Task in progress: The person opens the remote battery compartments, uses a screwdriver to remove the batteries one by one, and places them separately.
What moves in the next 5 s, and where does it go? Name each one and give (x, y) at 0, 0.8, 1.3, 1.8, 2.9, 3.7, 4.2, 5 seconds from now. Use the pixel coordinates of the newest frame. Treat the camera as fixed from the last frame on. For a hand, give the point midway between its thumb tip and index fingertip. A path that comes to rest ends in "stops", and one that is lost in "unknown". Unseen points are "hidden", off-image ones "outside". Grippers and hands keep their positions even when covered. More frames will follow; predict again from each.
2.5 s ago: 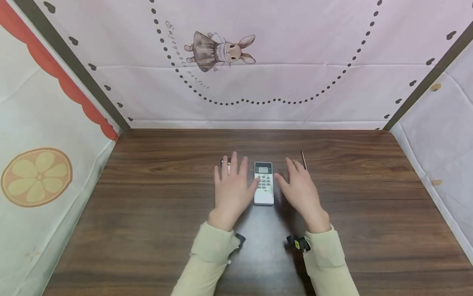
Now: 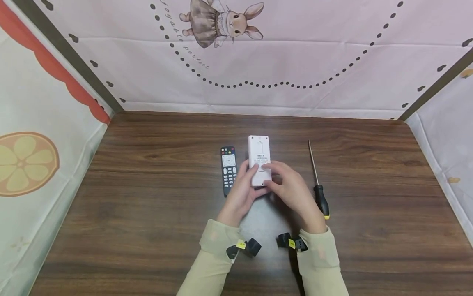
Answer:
white remote control: (260, 161) (262, 161) (260, 161) (258, 160) (256, 160) (257, 161) (251, 157) (244, 153)
white battery cover: (261, 177) (259, 178) (258, 179) (259, 179) (282, 182) (288, 181) stops
blue battery: hidden hidden hidden hidden (256, 180) (256, 180) (251, 176) (248, 173)
blue battery: hidden hidden hidden hidden (256, 176) (257, 176) (251, 172) (247, 169)
left hand: (247, 161) (253, 163) (252, 163) (247, 161) (246, 161) (247, 162) (241, 157) (235, 153)
right hand: (255, 174) (256, 175) (256, 177) (255, 175) (278, 176) (285, 174) (302, 176) (308, 176)

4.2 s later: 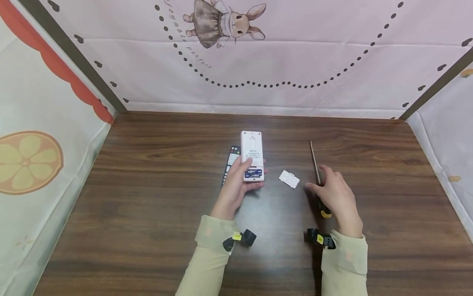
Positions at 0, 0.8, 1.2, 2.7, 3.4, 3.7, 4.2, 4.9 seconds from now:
white remote control: (253, 156) (246, 152) (240, 150) (213, 145) (216, 145) stops
black-handled screwdriver: (319, 179) (318, 172) (303, 166) (267, 174) (271, 182) (273, 185) (285, 182) (279, 178)
blue battery: (253, 175) (250, 172) (246, 169) (225, 163) hidden hidden hidden hidden
blue battery: (253, 171) (249, 168) (245, 165) (224, 159) hidden hidden hidden hidden
left hand: (243, 156) (237, 152) (232, 152) (210, 148) (216, 151) stops
right hand: (304, 175) (310, 175) (295, 171) (276, 183) (269, 186) (269, 196) (266, 187) (264, 187)

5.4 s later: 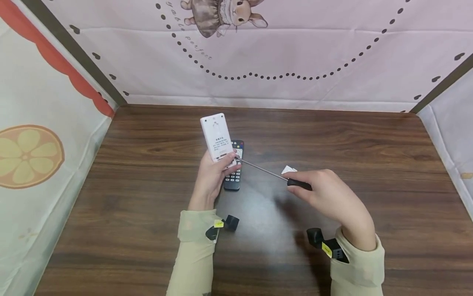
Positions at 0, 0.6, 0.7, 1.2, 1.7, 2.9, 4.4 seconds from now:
black-handled screwdriver: (279, 177) (283, 176) (283, 175) (284, 175) (283, 174) (263, 190) (266, 188)
right hand: (275, 182) (277, 182) (278, 181) (277, 181) (277, 179) (258, 195) (262, 194)

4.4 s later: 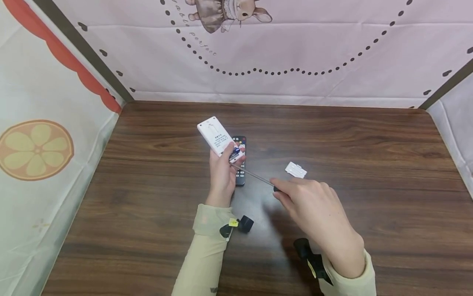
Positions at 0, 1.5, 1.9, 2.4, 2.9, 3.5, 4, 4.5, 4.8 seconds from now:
black-handled screwdriver: (269, 183) (260, 184) (262, 184) (265, 184) (263, 183) (261, 184) (261, 184) (262, 183) (278, 167)
blue battery: (236, 150) (227, 151) (228, 152) (227, 151) (226, 151) (226, 152) (226, 152) (226, 151) (231, 151)
left hand: (219, 141) (205, 137) (206, 137) (204, 137) (203, 138) (202, 138) (202, 137) (201, 138) (216, 138)
right hand: (264, 189) (256, 191) (257, 189) (261, 190) (258, 190) (257, 189) (257, 189) (257, 187) (272, 173)

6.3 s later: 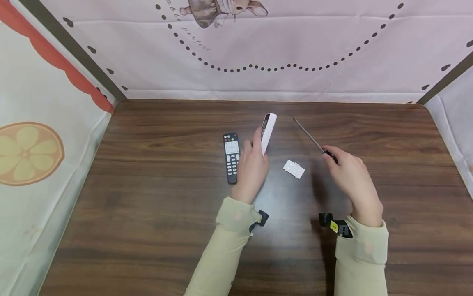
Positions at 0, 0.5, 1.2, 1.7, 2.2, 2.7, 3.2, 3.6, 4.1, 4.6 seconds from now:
white remote control: (266, 136) (268, 136) (266, 135) (271, 137) (269, 135) (262, 137) (262, 138) (259, 135) (257, 135) (248, 131)
black-handled screwdriver: (321, 149) (316, 151) (312, 152) (309, 153) (308, 152) (308, 152) (308, 151) (308, 151) (307, 150) (307, 160)
blue battery: hidden hidden hidden hidden hidden (268, 152) (271, 154) (266, 153) (263, 152) (254, 149)
left hand: (252, 141) (253, 142) (254, 141) (257, 144) (256, 144) (253, 140) (256, 142) (253, 135) (249, 133) (240, 129)
right hand: (312, 149) (306, 151) (301, 154) (298, 155) (297, 155) (297, 155) (297, 155) (298, 155) (297, 154) (302, 162)

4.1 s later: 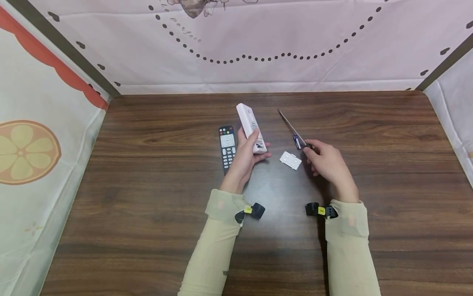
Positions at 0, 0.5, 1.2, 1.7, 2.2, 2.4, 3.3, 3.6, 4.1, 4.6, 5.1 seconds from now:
white remote control: (252, 128) (242, 124) (238, 125) (239, 127) (244, 124) (250, 125) (269, 124) (267, 124) (259, 123) (255, 132) (261, 139)
black-handled screwdriver: (303, 141) (302, 152) (299, 162) (301, 162) (320, 134) (318, 133) (309, 143) (304, 144) (303, 146) (312, 142) (315, 142)
blue battery: (259, 146) (249, 142) hidden hidden hidden hidden (282, 150) stops
left hand: (244, 126) (234, 122) (232, 124) (234, 124) (239, 126) (244, 130) (261, 128) (259, 128) (251, 126) (243, 131) (252, 139)
right hand: (293, 146) (296, 154) (295, 165) (298, 166) (310, 139) (307, 138) (300, 146) (295, 147) (292, 149) (300, 147) (304, 147)

